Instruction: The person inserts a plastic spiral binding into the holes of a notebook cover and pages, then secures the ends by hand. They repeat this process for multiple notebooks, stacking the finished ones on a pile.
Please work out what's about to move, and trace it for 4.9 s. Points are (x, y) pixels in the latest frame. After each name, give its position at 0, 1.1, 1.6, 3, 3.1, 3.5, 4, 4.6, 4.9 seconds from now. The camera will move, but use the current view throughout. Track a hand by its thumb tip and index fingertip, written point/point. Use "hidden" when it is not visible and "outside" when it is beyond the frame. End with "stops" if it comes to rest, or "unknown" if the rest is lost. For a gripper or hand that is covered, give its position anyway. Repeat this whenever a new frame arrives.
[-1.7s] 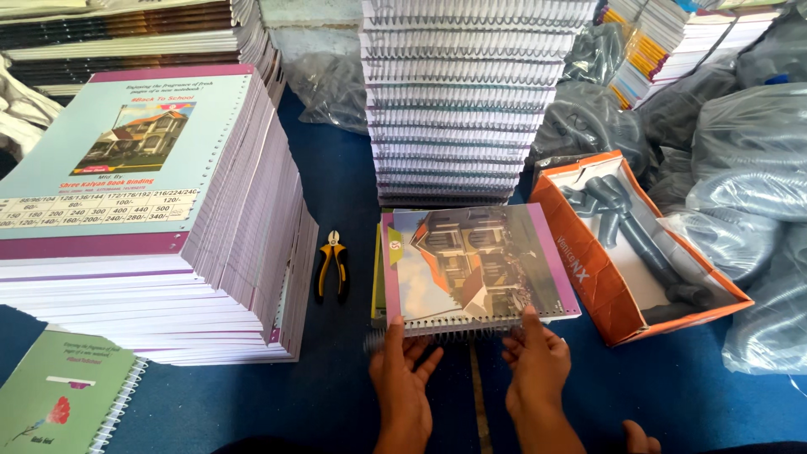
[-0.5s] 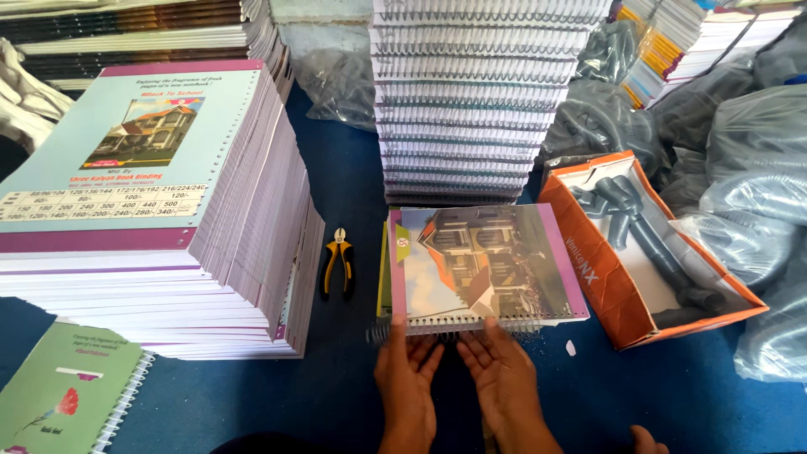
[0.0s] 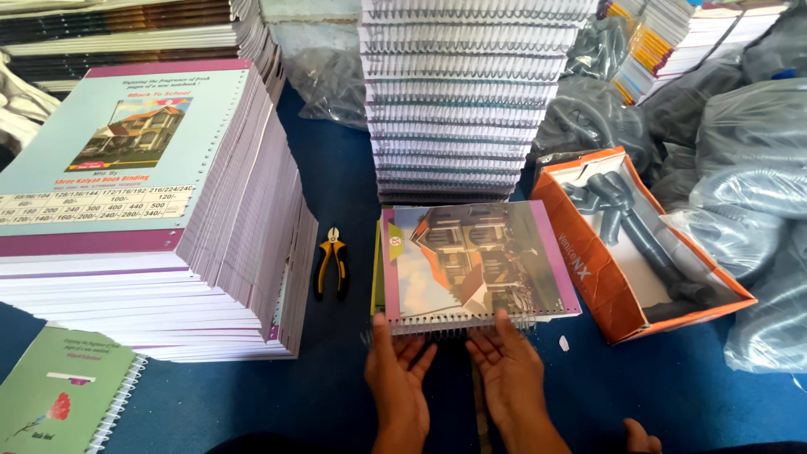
left hand: (380, 323)/(399, 323) (387, 322)/(398, 326) (398, 326)/(399, 328) (401, 315)/(408, 331) (385, 320)/(402, 326) (395, 319)/(397, 328) (386, 314)/(399, 331) (401, 334)/(401, 330) (400, 332)/(397, 332)
right hand: (504, 314)/(494, 319) (534, 314)/(525, 320) (528, 307)/(486, 324) (503, 317)/(493, 318) (502, 318)/(494, 321) (523, 315)/(516, 318) (542, 325)/(539, 327) (539, 299)/(534, 328) (546, 302)/(514, 334)

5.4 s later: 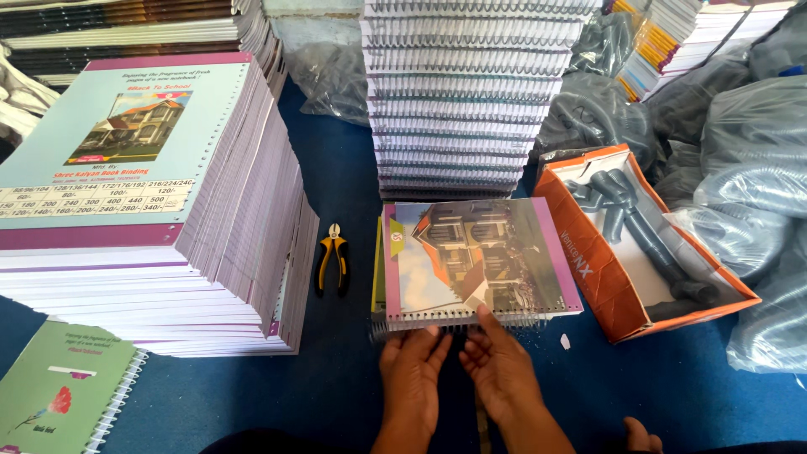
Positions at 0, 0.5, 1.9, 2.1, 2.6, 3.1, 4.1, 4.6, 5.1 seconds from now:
left hand: (429, 324)/(419, 316) (400, 326)/(412, 321) (401, 310)/(406, 332) (397, 311)/(412, 333) (397, 310)/(413, 329) (387, 326)/(393, 318) (397, 320)/(392, 323) (383, 321)/(369, 317) (410, 321)/(396, 311)
right hand: (484, 312)/(479, 324) (465, 309)/(460, 323) (516, 315)/(502, 320) (543, 334)/(537, 335) (547, 329)/(546, 334) (545, 307)/(530, 336) (461, 325)/(459, 316) (460, 312)/(450, 318) (434, 310)/(434, 323)

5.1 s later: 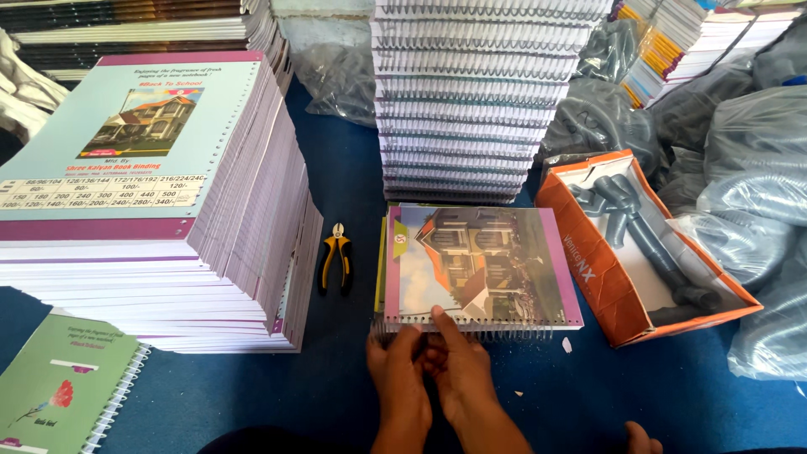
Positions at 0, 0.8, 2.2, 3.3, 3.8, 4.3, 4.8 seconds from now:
left hand: (414, 322)/(400, 312) (429, 321)/(417, 326) (398, 317)/(404, 330) (397, 313)/(396, 326) (374, 310)/(398, 314) (380, 325)/(391, 320) (383, 310)/(395, 322)
right hand: (438, 312)/(437, 325) (497, 327)/(486, 324) (550, 320)/(529, 328) (526, 318)/(518, 331) (551, 344)/(544, 344) (552, 322)/(544, 342) (534, 326)/(520, 316)

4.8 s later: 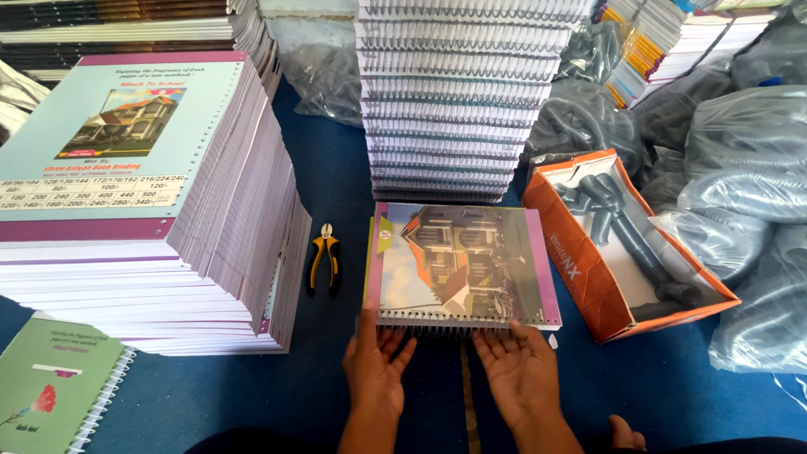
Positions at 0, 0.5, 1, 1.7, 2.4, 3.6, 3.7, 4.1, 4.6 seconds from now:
left hand: (370, 307)/(382, 319) (401, 305)/(400, 324) (391, 305)/(392, 322) (392, 305)/(394, 323) (375, 306)/(386, 325) (375, 317)/(385, 306) (390, 317)/(391, 309) (370, 308)/(392, 309) (393, 305)/(405, 317)
right hand: (518, 321)/(505, 312) (507, 321)/(493, 315) (507, 317)/(495, 312) (520, 317)/(512, 319) (548, 334)/(544, 336) (525, 307)/(513, 324) (531, 305)/(518, 318) (518, 316)/(511, 327) (533, 323)/(522, 322)

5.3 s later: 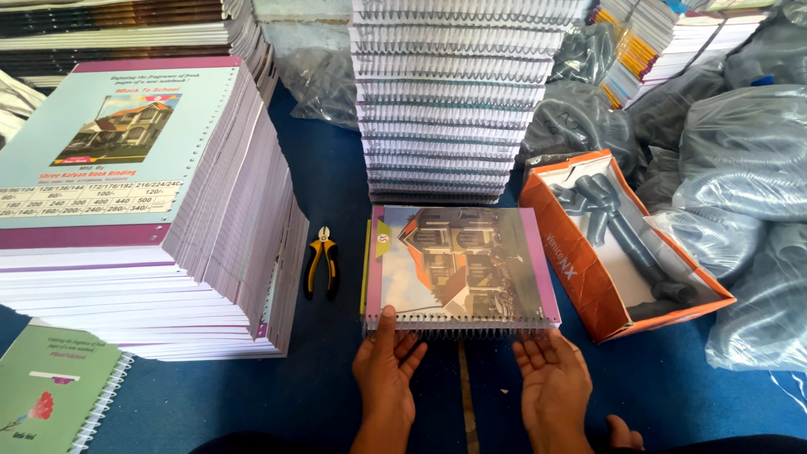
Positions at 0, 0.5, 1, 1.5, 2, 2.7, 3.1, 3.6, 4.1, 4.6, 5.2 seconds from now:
left hand: (389, 309)/(397, 329) (377, 325)/(388, 318) (378, 309)/(391, 322) (387, 306)/(395, 329) (388, 309)/(390, 332) (375, 315)/(387, 328) (375, 314)/(387, 327) (366, 321)/(382, 320) (362, 312)/(377, 332) (355, 328)/(375, 321) (365, 311)/(381, 335)
right hand: (557, 333)/(551, 332) (547, 306)/(535, 336) (535, 326)/(527, 323) (532, 326)/(521, 319) (538, 319)/(521, 316) (557, 340)/(549, 337) (559, 336)/(559, 338) (554, 318)/(547, 335) (551, 322)/(535, 322) (557, 321)/(536, 323) (534, 322)/(524, 320)

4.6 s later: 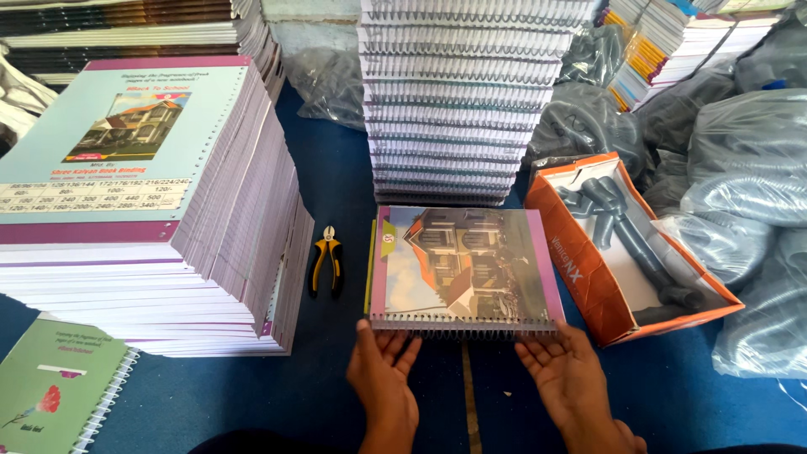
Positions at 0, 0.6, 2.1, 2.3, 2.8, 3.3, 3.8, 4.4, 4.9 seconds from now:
purple notebook with house cover: (465, 267) (466, 267) (476, 277) (485, 281) (514, 302) (497, 337) (466, 346) stops
clear plastic spiral coil: (467, 328) (467, 327) (480, 339) (487, 343) (513, 307) (498, 301) (464, 318) stops
small white paper scrap: hidden hidden hidden (593, 372) outside outside outside hidden hidden
left hand: (362, 327)/(382, 321) (372, 310)/(388, 335) (444, 358)/(460, 331) (456, 343)/(472, 323) (489, 326)/(493, 298) (484, 329)/(480, 293) (453, 338)/(446, 315) (579, 340)/(580, 303) (582, 336)/(583, 294)
right hand: (565, 324)/(543, 326) (541, 325)/(531, 323) (539, 369)/(569, 382) (563, 377)/(593, 365) (580, 345)/(606, 299) (581, 357)/(587, 335) (555, 359)/(566, 322) (595, 327)/(581, 313) (592, 326)/(572, 313)

